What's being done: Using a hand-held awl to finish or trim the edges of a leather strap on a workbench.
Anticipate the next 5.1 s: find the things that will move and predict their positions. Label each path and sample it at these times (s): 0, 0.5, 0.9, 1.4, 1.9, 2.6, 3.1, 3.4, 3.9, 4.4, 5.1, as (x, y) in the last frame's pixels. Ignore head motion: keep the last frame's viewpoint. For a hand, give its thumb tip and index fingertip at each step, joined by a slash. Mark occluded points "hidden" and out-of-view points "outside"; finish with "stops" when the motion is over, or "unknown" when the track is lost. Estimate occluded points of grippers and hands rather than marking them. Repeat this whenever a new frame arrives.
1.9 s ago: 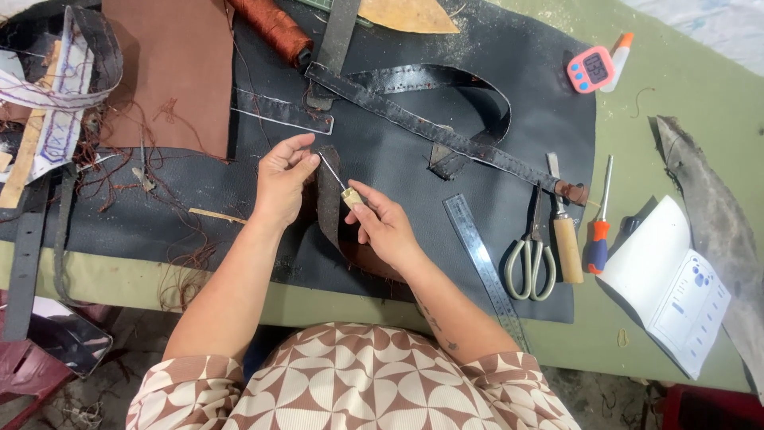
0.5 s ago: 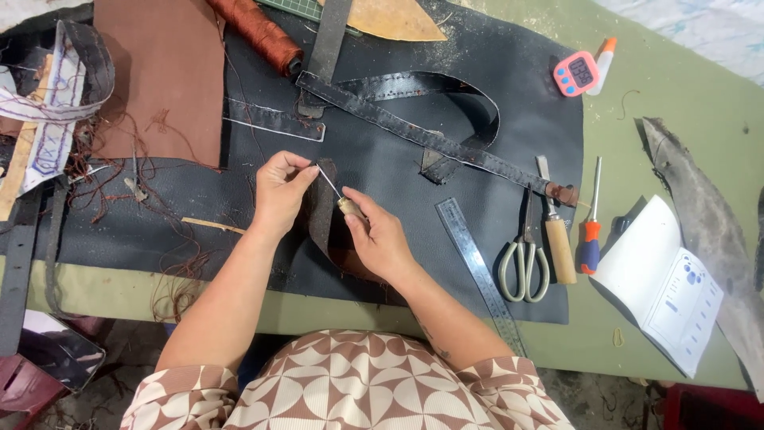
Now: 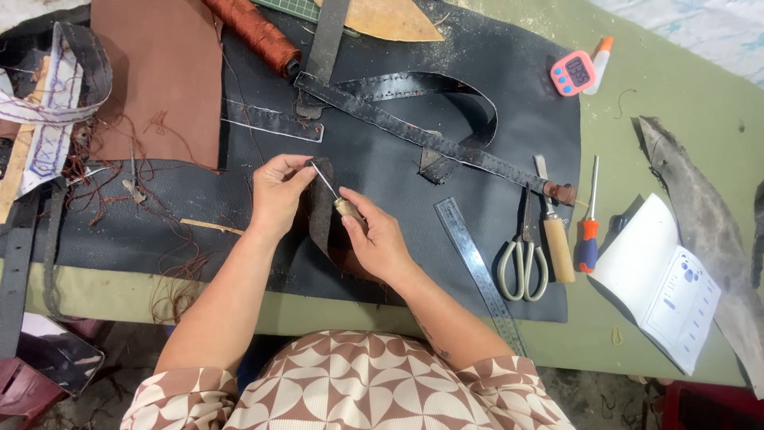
left hand: (318, 168)/(314, 158) (315, 168)/(311, 163) (314, 168)/(313, 162) (306, 166)/(307, 165) (306, 170)/(311, 168) (300, 170)/(304, 168) (297, 168)/(302, 166) (303, 169)/(307, 169) (306, 172)/(309, 171) (297, 173)/(295, 155) (307, 169)/(307, 164)
right hand: (348, 216)/(342, 189) (350, 215)/(344, 188) (349, 217)/(343, 190) (345, 214)/(340, 187) (346, 215)/(340, 194) (341, 219)/(332, 196) (339, 209)/(329, 192) (342, 210)/(331, 192) (340, 212)/(328, 192) (355, 202)/(346, 180) (350, 205)/(342, 183)

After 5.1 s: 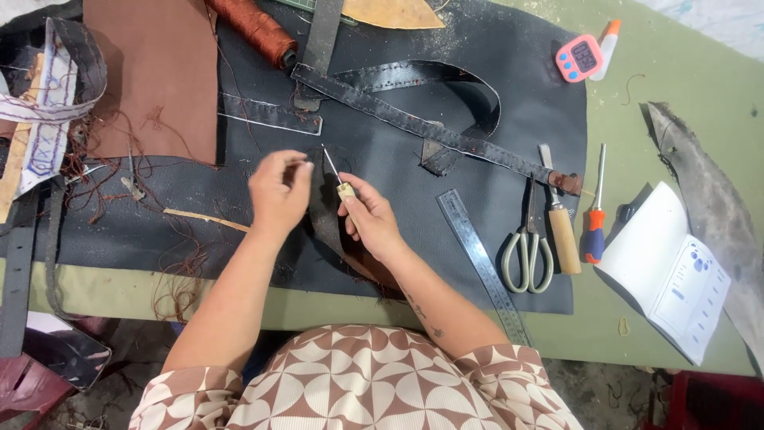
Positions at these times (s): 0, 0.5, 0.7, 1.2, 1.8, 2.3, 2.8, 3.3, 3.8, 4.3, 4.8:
wooden-handled awl: (346, 192) (331, 202) (332, 206) (337, 203) (337, 201) (334, 201) (333, 202) (339, 206) (340, 209) (344, 209) (339, 203)
brown leather strap with dark backing: (331, 236) (324, 233) (322, 234) (322, 238) (322, 237) (323, 240) (318, 237) (318, 243) (318, 246) (320, 247) (325, 244)
left hand: (305, 162)/(305, 158) (304, 164)/(301, 159) (303, 160)/(303, 163) (306, 165)/(301, 160) (306, 161)/(295, 154) (302, 159)/(304, 157) (303, 160)/(302, 161) (311, 165)/(313, 167) (316, 170)/(317, 171) (319, 172)/(320, 174) (312, 168)/(309, 164)
right hand: (350, 198)/(342, 176) (334, 209)/(328, 183) (332, 215)/(328, 189) (336, 214)/(336, 188) (338, 209)/(335, 187) (335, 211)/(332, 189) (331, 210)/(330, 184) (345, 208)/(333, 187) (348, 212)/(335, 189) (345, 217)/(337, 190) (339, 212)/(332, 183)

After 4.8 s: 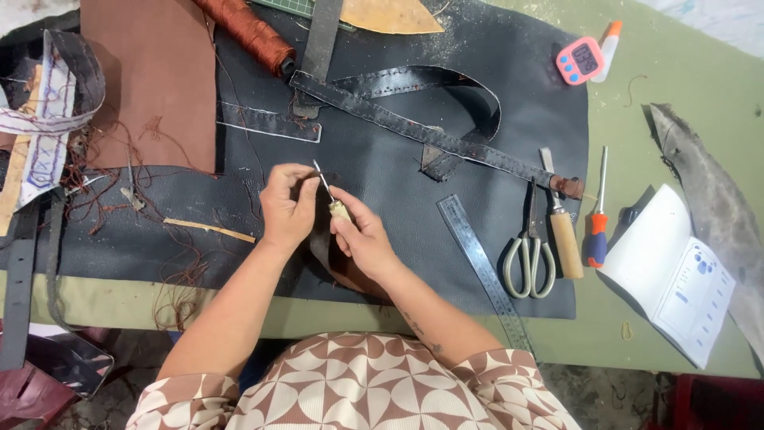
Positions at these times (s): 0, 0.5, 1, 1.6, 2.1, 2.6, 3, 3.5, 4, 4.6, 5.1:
wooden-handled awl: (339, 210) (340, 220) (397, 209) (405, 229) (364, 219) (361, 221) (361, 219) (370, 213) (364, 221) stops
brown leather strap with dark backing: (325, 252) (328, 252) (375, 248) (310, 152) (298, 169) (300, 171) (281, 163) (295, 169) stops
brown stitching thread: hidden hidden (378, 173) (367, 202) (363, 168) (360, 166) (362, 165) (358, 160) (361, 162) stops
left hand: (311, 175)/(308, 172) (333, 193)/(330, 188) (361, 223)/(355, 201) (279, 159)/(287, 151) (343, 203)/(346, 179) (321, 174)/(331, 170) (345, 150)/(365, 122) (354, 194)/(351, 190) (350, 192)/(344, 185) (352, 194)/(351, 170) (360, 201)/(356, 171)
right hand: (338, 219)/(331, 190) (335, 225)/(340, 211) (390, 213)/(391, 196) (397, 238)/(395, 215) (358, 223)/(356, 207) (354, 226)/(352, 210) (355, 225)/(352, 210) (365, 217)/(361, 203) (355, 226)/(354, 209) (367, 214)/(354, 209) (365, 215)/(353, 214)

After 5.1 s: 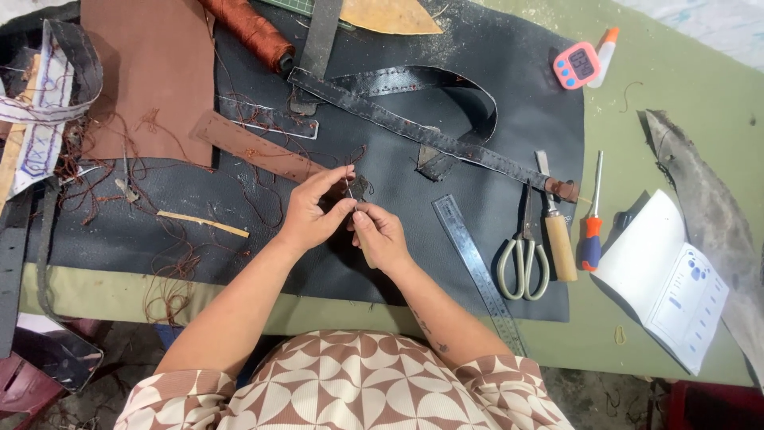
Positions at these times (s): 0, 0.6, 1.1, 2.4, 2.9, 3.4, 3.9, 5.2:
wooden-handled awl: (361, 219) (360, 216) (347, 226) (354, 220) (350, 213) (344, 212) (344, 218) (358, 209)
brown leather strap with dark backing: (292, 165) (288, 164) (287, 164) (313, 148) (311, 149) (298, 145) stops
left hand: (354, 198)/(351, 167) (348, 188)/(348, 170) (331, 193)/(345, 173) (337, 180)/(340, 185) (325, 180)/(324, 187) (318, 172)/(315, 163) (323, 185)/(326, 167) (333, 170)/(329, 159)
right hand: (359, 213)/(347, 211) (360, 197)/(344, 189) (344, 211)/(329, 197) (349, 208)/(339, 192) (347, 215)/(341, 186) (337, 220)/(337, 188) (337, 224)/(336, 195) (353, 214)/(351, 187)

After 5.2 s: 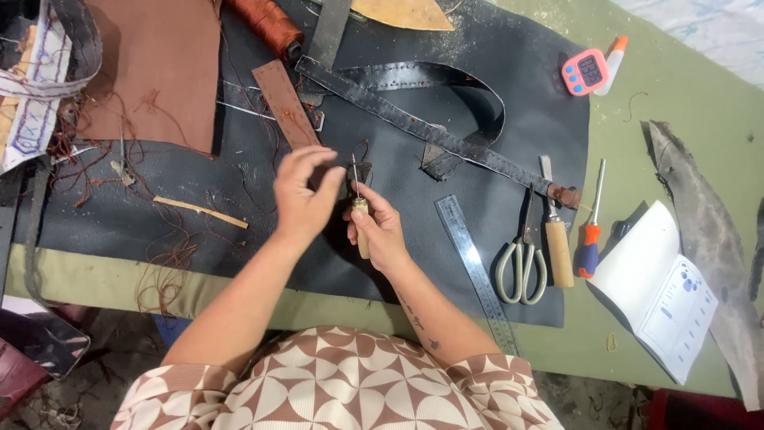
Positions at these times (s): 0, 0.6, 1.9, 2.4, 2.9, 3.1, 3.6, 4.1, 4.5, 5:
wooden-handled awl: (361, 207) (359, 207) (354, 208) (368, 222) (404, 213) (385, 185) (367, 179) (384, 211) (369, 200) (358, 182)
brown stitching thread: (365, 153) (362, 152) (361, 155) (358, 161) (363, 192) (360, 177) (341, 171) (360, 185) (356, 181) (347, 171)
left hand: (338, 166)/(335, 155) (350, 161)/(352, 159) (330, 154)/(332, 155) (305, 132)/(307, 133) (317, 143)/(319, 136) (327, 146)/(326, 143) (324, 143)/(324, 144) (316, 136)/(317, 140) (314, 138)/(314, 140) (337, 158)/(337, 158)
right hand: (355, 211)/(355, 185) (355, 210)/(355, 184) (353, 213)/(344, 191) (359, 230)/(359, 202) (379, 210)/(384, 213) (362, 181)/(366, 174) (342, 184)/(345, 182) (353, 217)/(357, 219) (343, 200)/(346, 192) (337, 183)/(346, 181)

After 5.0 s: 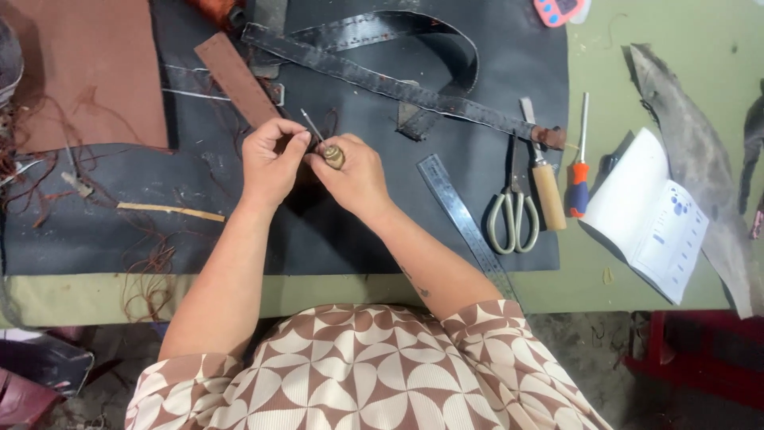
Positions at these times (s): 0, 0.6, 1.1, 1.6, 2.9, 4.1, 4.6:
wooden-handled awl: (332, 154) (382, 163) (477, 156) (401, 176) (358, 155) (352, 188) (353, 186)
brown stitching thread: (320, 143) (345, 141) (337, 172) (336, 169) (357, 147) stops
left hand: (305, 132)/(305, 131) (303, 129)/(301, 128) (289, 122)/(293, 126) (301, 131)/(298, 134) (315, 135)/(319, 130) (324, 151)/(328, 140) (323, 150)/(325, 137)
right hand: (310, 158)/(320, 155) (348, 168)/(350, 166) (446, 153)/(456, 94) (367, 169)/(371, 156) (331, 152)/(336, 143) (346, 192)/(342, 162) (349, 192)/(343, 162)

